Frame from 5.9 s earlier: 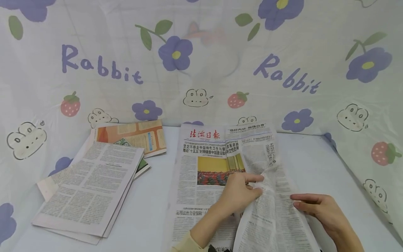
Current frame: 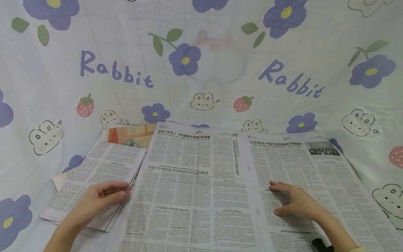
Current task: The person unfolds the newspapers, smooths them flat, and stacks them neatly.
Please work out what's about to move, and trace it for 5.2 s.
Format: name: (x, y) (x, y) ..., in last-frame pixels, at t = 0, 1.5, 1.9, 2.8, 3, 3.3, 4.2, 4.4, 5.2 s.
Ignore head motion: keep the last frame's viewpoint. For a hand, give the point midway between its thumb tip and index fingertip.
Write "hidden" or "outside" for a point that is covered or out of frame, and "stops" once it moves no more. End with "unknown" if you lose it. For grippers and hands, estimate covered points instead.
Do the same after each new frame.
black-and-white newspaper: (98, 179) (100, 185) (102, 192) (95, 181) (95, 179) (103, 179) (149, 177) (162, 180) (204, 196)
left hand: (136, 184) (95, 180) (97, 186) (83, 169) (82, 169) (89, 169) (128, 165) (140, 167) (182, 178)

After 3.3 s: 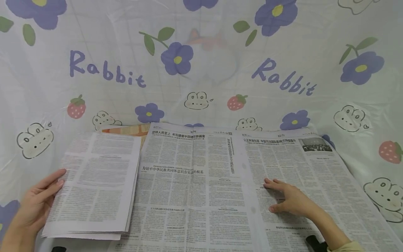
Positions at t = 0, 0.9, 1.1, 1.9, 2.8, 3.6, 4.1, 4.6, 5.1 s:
black-and-white newspaper: (96, 182) (143, 178) (157, 181) (199, 196) (211, 203) (211, 199) (208, 197) (207, 198) (217, 200)
left hand: (81, 172) (122, 166) (133, 169) (177, 178) (182, 188) (219, 200) (223, 199) (223, 199) (218, 198)
right hand: (262, 189) (240, 184) (232, 180) (230, 184) (240, 190) (239, 190) (234, 192) (228, 191) (221, 198)

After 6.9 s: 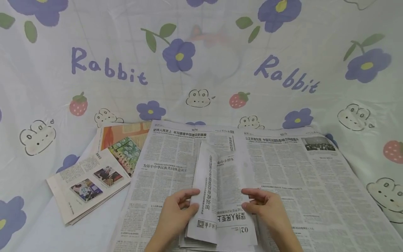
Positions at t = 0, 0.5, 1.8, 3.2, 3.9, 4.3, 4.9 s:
black-and-white newspaper: (219, 196) (212, 192) (215, 194) (216, 195) (216, 196) (214, 195) (213, 195)
left hand: (203, 192) (166, 183) (162, 187) (164, 193) (164, 191) (162, 186) (160, 183)
right hand: (242, 192) (263, 184) (269, 188) stops

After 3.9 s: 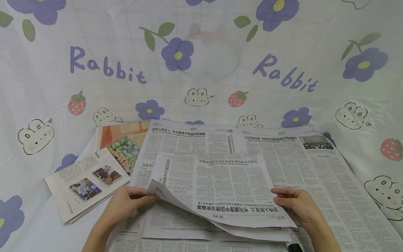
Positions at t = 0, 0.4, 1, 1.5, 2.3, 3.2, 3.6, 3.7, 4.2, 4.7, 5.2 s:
black-and-white newspaper: (215, 195) (213, 194) (211, 194) (212, 194) (210, 195) (210, 194) (209, 193) (209, 188) (205, 177) (207, 180) (209, 189)
left hand: (163, 190) (161, 184) (159, 182) (159, 183) (158, 180) (158, 179) (151, 168) (150, 159) (157, 154) (161, 170) (163, 177)
right hand: (268, 187) (270, 183) (268, 184) (270, 183) (271, 185) (275, 182) (279, 171) (278, 163) (258, 147) (256, 173) (255, 181)

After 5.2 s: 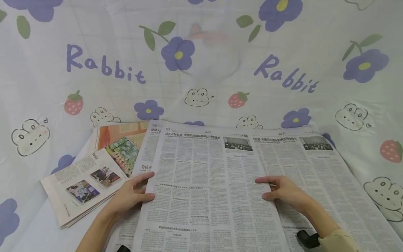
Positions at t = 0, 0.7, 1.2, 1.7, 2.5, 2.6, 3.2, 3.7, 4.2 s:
left hand: (163, 179) (161, 179) (160, 179) (160, 179) (160, 179) (160, 179) (155, 176) (220, 193) (260, 190)
right hand: (256, 182) (263, 189) (261, 190) (263, 190) (265, 191) (265, 191) (264, 191) (267, 189) (267, 184)

